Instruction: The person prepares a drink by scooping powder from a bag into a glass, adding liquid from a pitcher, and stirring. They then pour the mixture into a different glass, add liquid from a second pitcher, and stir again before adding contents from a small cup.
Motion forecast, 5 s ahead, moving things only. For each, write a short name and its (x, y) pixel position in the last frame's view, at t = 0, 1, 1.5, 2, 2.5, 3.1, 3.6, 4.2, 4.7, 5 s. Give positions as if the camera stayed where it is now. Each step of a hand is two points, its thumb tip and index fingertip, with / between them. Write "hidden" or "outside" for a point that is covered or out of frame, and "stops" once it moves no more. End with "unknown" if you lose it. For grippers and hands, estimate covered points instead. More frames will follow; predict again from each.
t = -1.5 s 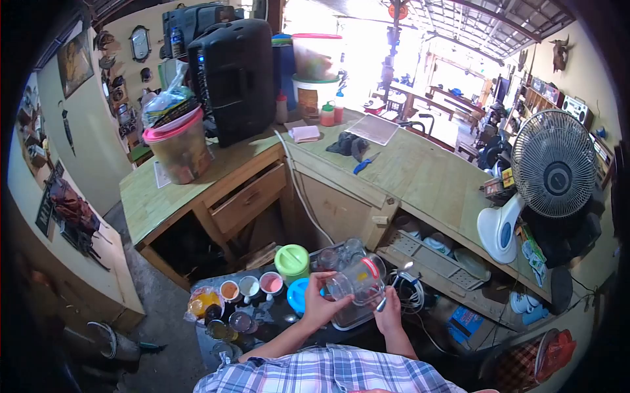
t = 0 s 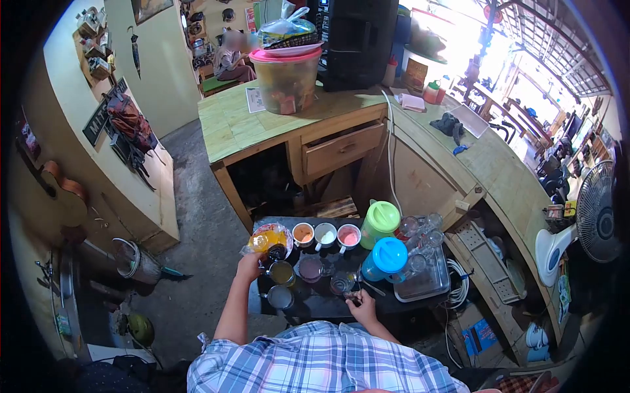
metal spoon: (358, 285) (366, 284) (358, 266) (368, 261) (371, 267) (369, 274) (364, 281) (364, 283) (373, 288) (374, 289)
dark purple-black mug: (277, 253) (278, 231) (312, 251) (342, 261) (349, 270) (344, 274) (316, 260) (276, 244) (282, 249) (282, 249)
left hand: (262, 269)/(264, 261) (270, 230)/(270, 228) (286, 239)/(298, 238) (339, 255)/(338, 244) (345, 261)/(348, 253) (341, 265)/(344, 260) (316, 254)/(316, 246) (276, 249)/(273, 240) stops
right hand: (350, 300)/(360, 300) (361, 299)/(364, 291) (361, 276)/(357, 287) (373, 271)/(367, 270) (376, 280)/(371, 277) (377, 287)/(370, 284) (375, 289)/(367, 288) (375, 293)/(367, 292) (388, 289)/(379, 288) (386, 291)/(379, 290)

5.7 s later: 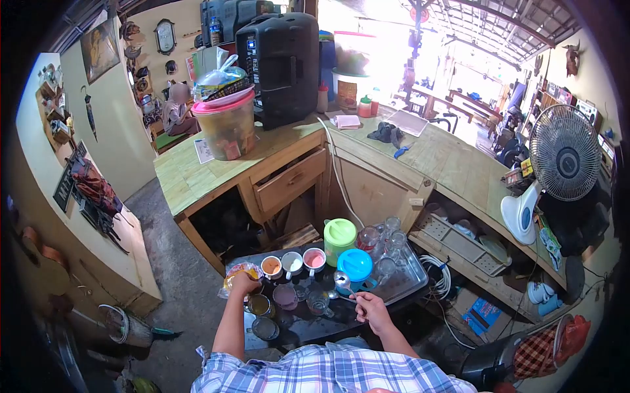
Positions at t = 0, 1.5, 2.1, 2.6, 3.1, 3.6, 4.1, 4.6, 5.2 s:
clear glass mug with red label: (317, 302) (318, 303) (328, 315) (324, 282) (325, 272) (333, 273) (328, 279) (319, 282) (319, 275)
metal spoon: (344, 298) (346, 296) (372, 283) (370, 271) (358, 270) (362, 273) (355, 275) (349, 277) (352, 265)
left hand: (259, 284)/(253, 282) (339, 326)/(334, 310) (337, 316)/(327, 319) (326, 296)/(315, 288) (328, 292)/(323, 290) (333, 295)/(328, 291) (327, 300)/(321, 298) (319, 302)/(315, 299) (322, 296)/(317, 293)
right hand: (358, 297)/(351, 298) (360, 300)/(359, 290) (393, 287)/(385, 286) (405, 263)/(394, 267) (384, 255)/(374, 263) (390, 251)/(381, 261) (378, 253)/(370, 266) (375, 249)/(368, 263) (375, 252)/(369, 249)

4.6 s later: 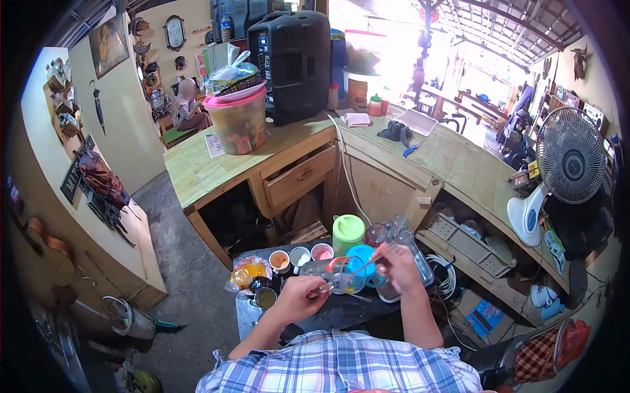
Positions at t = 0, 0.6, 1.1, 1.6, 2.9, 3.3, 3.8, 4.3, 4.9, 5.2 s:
clear glass mug with red label: (330, 273) (329, 267) (327, 261) (324, 258) (333, 296) (324, 295) (320, 290) (331, 278) (331, 269) (329, 263)
metal spoon: (358, 270) (362, 258) (356, 264) (356, 261) (367, 273) (354, 281) (338, 289) (359, 280) (357, 274) (356, 272)
left hand: (328, 294)/(324, 291) (331, 288)/(326, 285) (328, 283)/(322, 281) (320, 284)/(319, 281) (311, 308)/(293, 296) (301, 303)/(284, 291) (296, 300)/(277, 292) (315, 298)/(300, 295) (332, 297)/(328, 296) (335, 295)/(334, 292)
right hand: (385, 243)/(377, 257) (385, 246)/(379, 243) (370, 263)/(369, 259) (382, 255)/(376, 256) (383, 272)/(375, 263) (345, 297)/(335, 294) (349, 299)/(336, 291) (374, 271)/(370, 273) (378, 264)/(376, 272) (379, 261)/(360, 275)

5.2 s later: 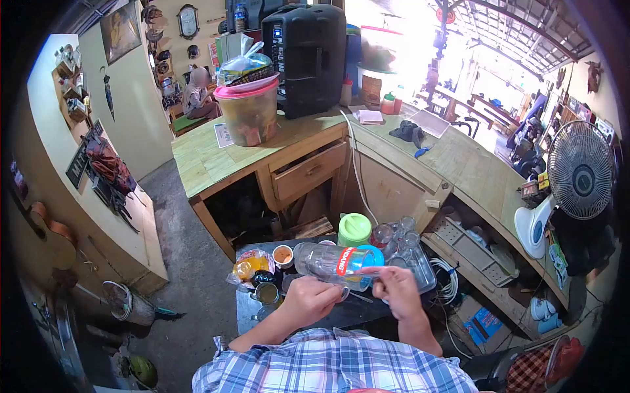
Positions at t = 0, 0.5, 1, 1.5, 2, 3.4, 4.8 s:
clear glass mug with red label: (334, 264) (324, 261) (326, 265) (326, 273) (328, 281) (337, 312) (341, 298)
metal spoon: (360, 275) (370, 269) (368, 278) (357, 284) (357, 289) (362, 307) (387, 296)
left hand: (337, 297)/(337, 295) (331, 292)/(327, 292) (329, 297)/(325, 295) (323, 297)/(319, 297) (324, 303)/(316, 302) (315, 326)/(287, 316) (329, 314)/(319, 312)
right hand: (385, 266)/(364, 278) (408, 258)/(384, 259) (398, 269)/(375, 267) (369, 278)/(365, 285) (366, 289)/(370, 292) (382, 324)/(375, 315) (407, 288)/(406, 288)

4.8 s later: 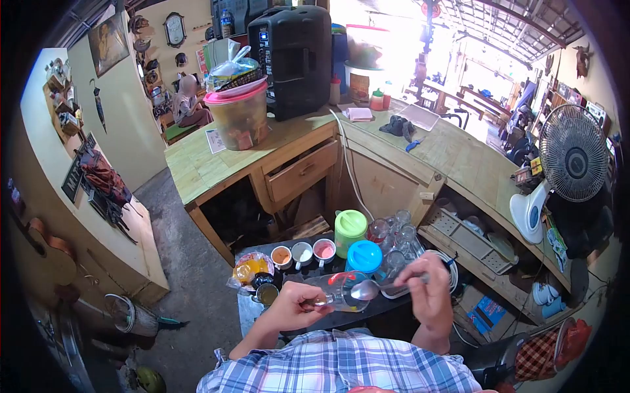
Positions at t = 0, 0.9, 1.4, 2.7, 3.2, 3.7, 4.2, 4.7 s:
clear glass mug with red label: (341, 292) (348, 296) (346, 295) (417, 251) (417, 250) (415, 252) (413, 251) (420, 256)
metal spoon: (385, 286) (378, 285) (399, 290) (437, 251) (451, 253) (457, 259) (456, 257) (452, 259)
left hand: (329, 309)/(319, 308) (329, 313)/(306, 308) (334, 313)/(320, 311) (408, 273)/(407, 269) (411, 274)/(408, 270) (408, 277)/(405, 273) (408, 274)/(400, 273) (410, 276)/(397, 277)
right hand: (404, 277)/(404, 278) (393, 291)/(389, 289) (423, 288)/(421, 286) (456, 241)/(443, 251) (473, 236)/(460, 245) (486, 238)/(472, 250) (475, 244)/(459, 251) (465, 258)/(454, 261)

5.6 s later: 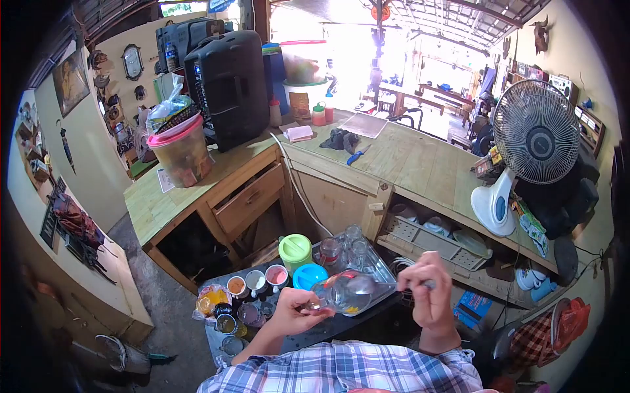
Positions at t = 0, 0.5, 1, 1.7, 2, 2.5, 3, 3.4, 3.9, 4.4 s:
clear glass mug with red label: (345, 292) (348, 304) (345, 314) (347, 302) (344, 302) (344, 303) (342, 296) (337, 283) (331, 270) (328, 270)
metal spoon: (386, 286) (362, 299) (358, 309) (375, 289) (377, 283) (357, 296) (365, 289) (381, 280) (353, 284) (355, 281)
left hand: (333, 313)/(318, 314) (330, 322)/(307, 321) (325, 328)/(297, 318) (327, 318)/(297, 311) (324, 318)/(295, 309) (325, 319)/(297, 312) (332, 316)/(320, 315) (333, 305)/(322, 306) (336, 299)/(330, 300) (332, 298)/(330, 298)
right hand: (398, 284)/(398, 282) (377, 303)/(369, 295) (375, 315)/(365, 307) (394, 302)/(393, 295) (396, 296)/(396, 291) (370, 302)/(367, 296) (376, 285)/(379, 286) (400, 274)/(394, 269) (387, 281)/(370, 285) (380, 278)/(362, 279)

